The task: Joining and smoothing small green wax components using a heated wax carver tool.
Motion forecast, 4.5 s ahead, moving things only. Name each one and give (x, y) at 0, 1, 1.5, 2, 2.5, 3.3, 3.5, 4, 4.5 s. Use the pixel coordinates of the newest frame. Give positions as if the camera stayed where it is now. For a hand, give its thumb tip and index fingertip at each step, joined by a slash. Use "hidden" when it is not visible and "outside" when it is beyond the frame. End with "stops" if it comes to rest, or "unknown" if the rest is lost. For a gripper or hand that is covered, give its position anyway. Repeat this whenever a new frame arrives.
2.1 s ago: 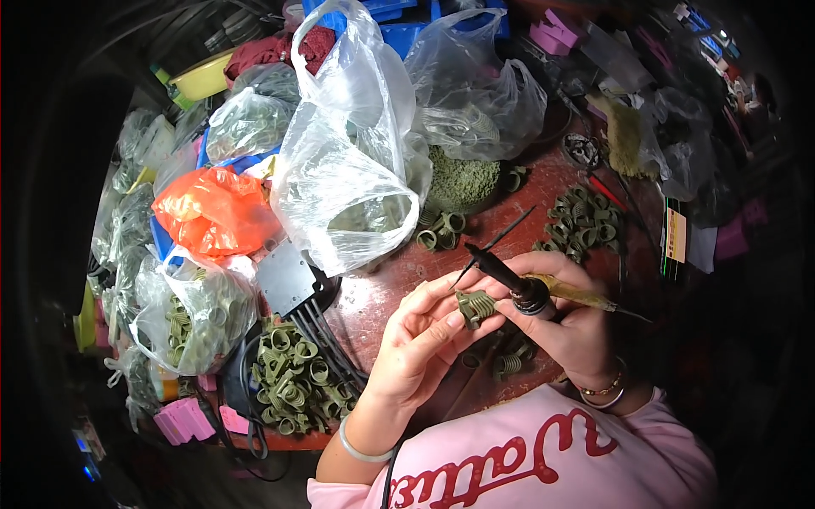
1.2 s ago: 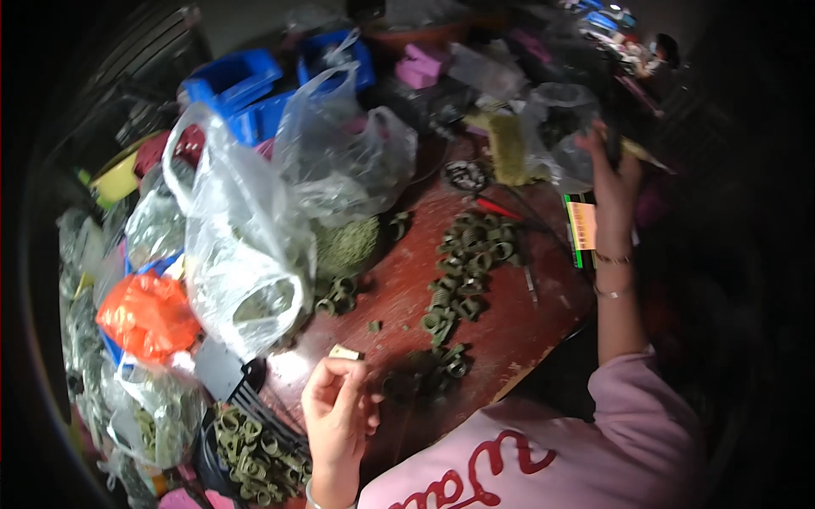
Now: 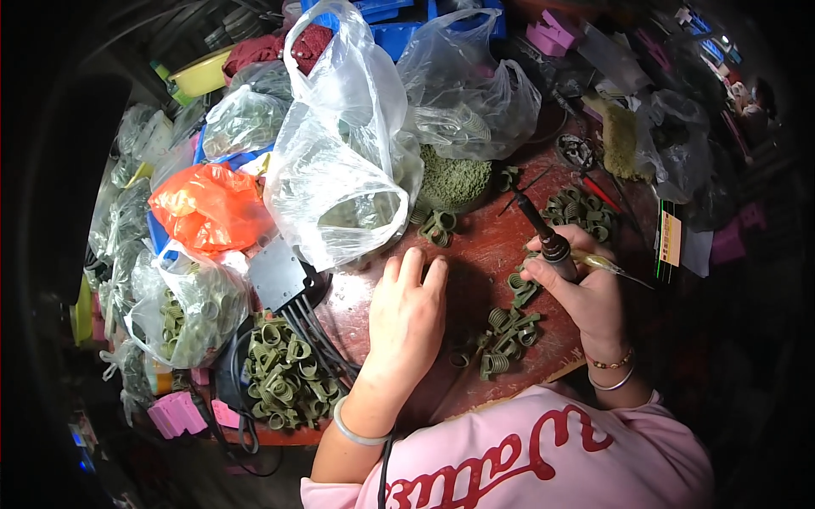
black heated wax carver iron: (551, 243) (523, 252) (529, 251) (532, 224) (528, 223) (524, 278) (523, 279) (523, 278) (528, 273)
yellow double-ended carving knife: (599, 263) (574, 285) (579, 282) (569, 260) (565, 258) (578, 290) stops
green ribbed wax ring: hidden (485, 292) (487, 294) (466, 278) (452, 276) stops
left hand: (433, 287)/(438, 259) (478, 317)/(479, 294) (475, 315)/(476, 297) (459, 295)/(452, 283) (452, 292)/(443, 260) stops
right hand: (532, 264)/(539, 247) (499, 281)/(506, 259) (505, 281)/(512, 267) (542, 244)/(550, 221) (539, 241)/(546, 220) (536, 298)/(550, 274) stops

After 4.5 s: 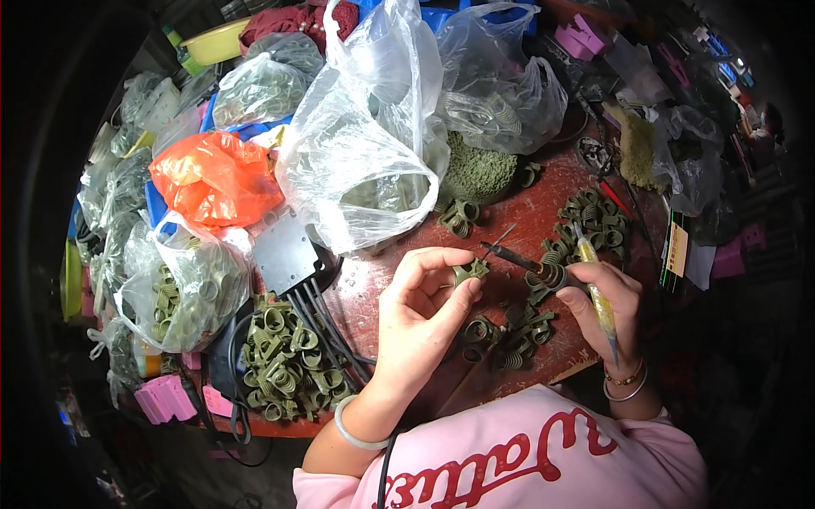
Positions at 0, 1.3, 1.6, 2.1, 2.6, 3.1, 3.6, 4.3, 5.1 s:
black heated wax carver iron: (549, 272) (563, 255) (547, 273) (546, 272) (545, 272) (522, 231) (529, 235) (532, 259) (536, 235)
yellow double-ended carving knife: (597, 290) (610, 278) (599, 286) (597, 286) (596, 287) (571, 272) stops
green ribbed wax ring: (470, 272) (468, 268) (469, 269) (468, 271) (467, 271) (483, 280) (496, 275) (493, 274) (499, 270)
left hand: (471, 286)/(463, 256) (467, 285)/(459, 253) (469, 284)/(460, 253) (468, 287)/(461, 256) (469, 287)/(458, 252) (484, 302)/(455, 241) (468, 286)/(459, 258) (489, 304)/(493, 284) (491, 302)/(501, 270)
right hand: (554, 293)/(571, 272) (568, 266)/(582, 253) (556, 289)/(575, 274) unknown

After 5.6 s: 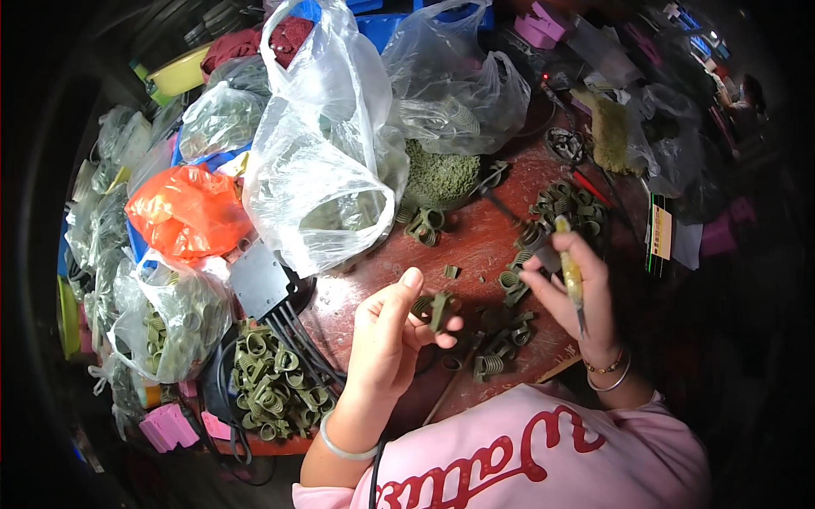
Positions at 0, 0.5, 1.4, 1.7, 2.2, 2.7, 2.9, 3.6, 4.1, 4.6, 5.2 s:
black heated wax carver iron: (532, 237) (523, 241) (519, 211) (517, 211) (530, 212) (525, 281) (525, 281) (525, 282) (539, 260) (510, 218) (506, 243)
yellow double-ended carving knife: (570, 270) (562, 281) (560, 247) (561, 246) (576, 247) (583, 280) (584, 280) (581, 281) (590, 271) (554, 258) (549, 272)
green ribbed wax ring: (436, 309) (426, 310) (410, 310) (409, 307) (404, 306) (410, 311) (410, 312) (409, 312) (407, 312) (405, 309) (402, 305)
green ribbed wax ring: hidden (492, 286) (456, 280) (452, 278) (446, 276) (459, 285) (459, 285) (459, 285) (459, 285) (465, 287) (473, 288)
left hand: (409, 275)/(444, 285) (444, 295)/(440, 285) (442, 293)/(436, 270) (445, 294)/(434, 271) (441, 291)/(429, 271) (446, 294)/(448, 266) stops
right hand: (527, 273)/(541, 248) (505, 295)/(520, 255) (533, 232)/(539, 212) (533, 229)/(540, 212) (542, 234)/(550, 223) (538, 295)/(555, 273) (538, 293)/(555, 274) (537, 293)/(553, 274) (543, 281)/(559, 264) (507, 261)/(515, 242) (491, 290)/(502, 256)

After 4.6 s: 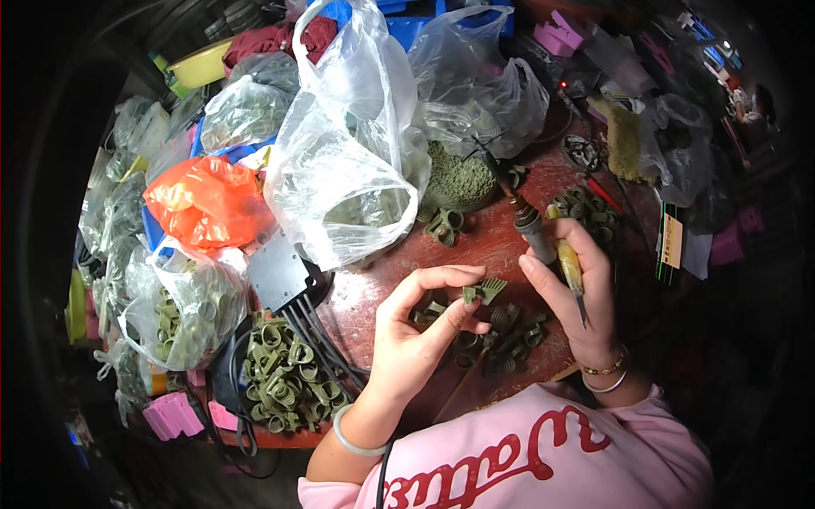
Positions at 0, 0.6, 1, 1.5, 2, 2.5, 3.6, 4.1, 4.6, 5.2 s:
black heated wax carver iron: (527, 220) (523, 244) (518, 264) (588, 207) (565, 220) (522, 281) (552, 249) (531, 278) (537, 259) (545, 231)
yellow double-ended carving knife: (568, 261) (563, 274) (557, 273) (615, 243) (598, 254) (558, 276) (600, 265) (587, 279) (585, 271) (580, 259)
green ribbed wax ring: (482, 285) (490, 287) (485, 294) (465, 297) (444, 302) (443, 314) (415, 305) (413, 306) (414, 306) (420, 303)
green ribbed wax ring: hidden hidden hidden hidden hidden (491, 292) (461, 269) (460, 269) (461, 269) (466, 276)
right hand: (523, 262)/(531, 244) (507, 289)/(519, 256) (506, 303)/(518, 266) (569, 233)/(586, 221) (555, 249)/(572, 233) (503, 308)/(525, 282) (559, 263)/(569, 254) (542, 290)/(561, 275) unknown

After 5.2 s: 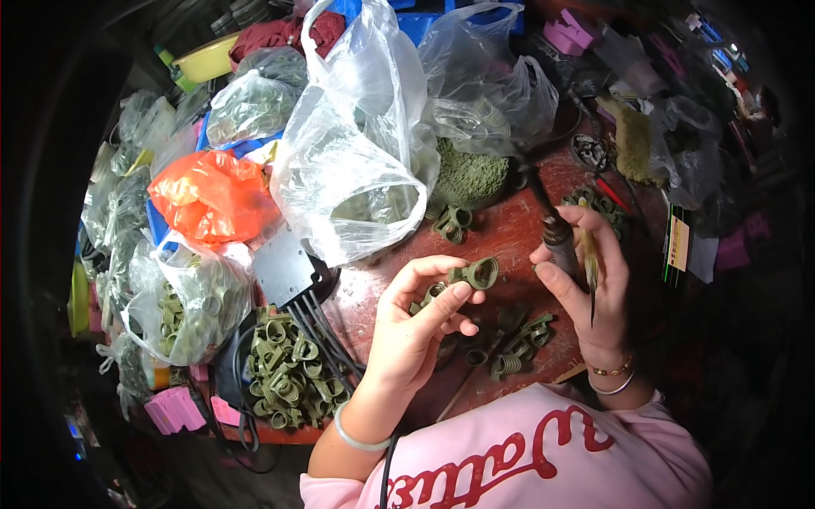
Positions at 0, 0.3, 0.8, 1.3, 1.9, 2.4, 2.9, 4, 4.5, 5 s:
black heated wax carver iron: (555, 230) (640, 263) (595, 262) (606, 300) (592, 329) (605, 337) (609, 322) (558, 283) (507, 299) (566, 251)
yellow double-ended carving knife: (590, 260) (573, 256) (566, 262) (562, 273) (568, 301) (579, 306) (581, 296) (544, 274) (547, 304) (586, 278)
green ribbed wax ring: (475, 274) (472, 271) (493, 285) (479, 273) (476, 273) (478, 275) (480, 277) (493, 287) (464, 371) (456, 315)
left hand: (461, 290)/(459, 264) (457, 282)/(459, 265) (480, 306)/(476, 284) (471, 301)/(460, 283) (473, 305)/(456, 294) (474, 306)/(459, 298) (476, 311)/(458, 301) (484, 303)/(468, 281) (487, 410)/(492, 391) (507, 335)/(497, 291)
right hand: (540, 263)/(559, 215) (574, 266)/(552, 249) (539, 266)/(529, 248) (538, 283)/(536, 251) (518, 299)/(519, 283) (525, 297)/(527, 289) (530, 294)/(535, 283) (514, 292)/(520, 263) (521, 324)/(520, 291) (534, 304)/(549, 268)

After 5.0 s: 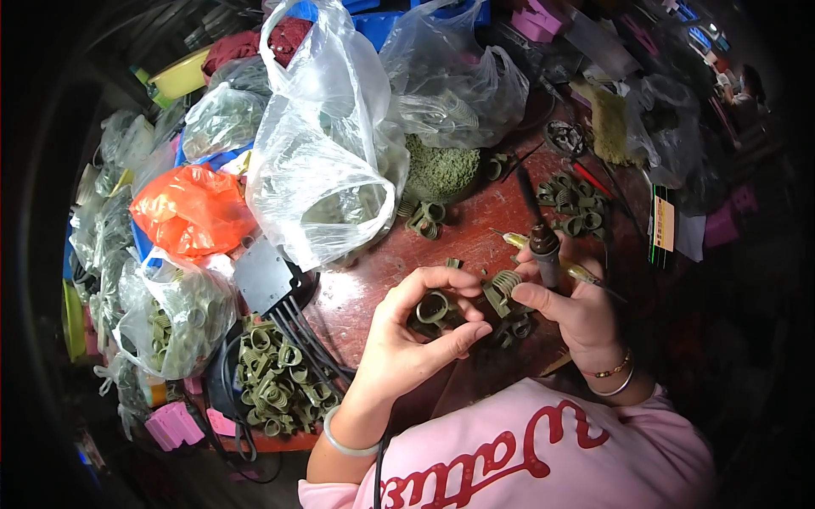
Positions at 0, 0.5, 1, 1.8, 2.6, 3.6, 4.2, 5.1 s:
black heated wax carver iron: (542, 239) (530, 241) (502, 246) (503, 270) (472, 296) (525, 206) (525, 204) (516, 269)
yellow double-ended carving knife: (565, 265) (556, 268) (554, 273) (540, 273) (526, 266) (567, 224) (566, 226) (567, 268)
green ribbed wax ring: (433, 312) (438, 312) (440, 313) (433, 313) (439, 317) (409, 298) (399, 289) (401, 291)
green ribbed wax ring: (503, 293) (485, 295) (481, 309) (471, 302) hidden (443, 273) (435, 265) (436, 266)
left hand: (487, 329)/(473, 285) (489, 329)/(476, 275) (481, 328)/(475, 288) (475, 315)/(468, 286) (479, 320)/(468, 311) (445, 289)/(439, 264) (432, 282)/(421, 252) (429, 287)/(426, 258)
right hand: (513, 295)/(525, 258) (499, 295)/(512, 258) (487, 289)/(500, 259) (496, 297)/(506, 266) (502, 299)/(495, 266) (541, 226)/(547, 204) (540, 222)/(545, 203) (531, 283)/(541, 263)

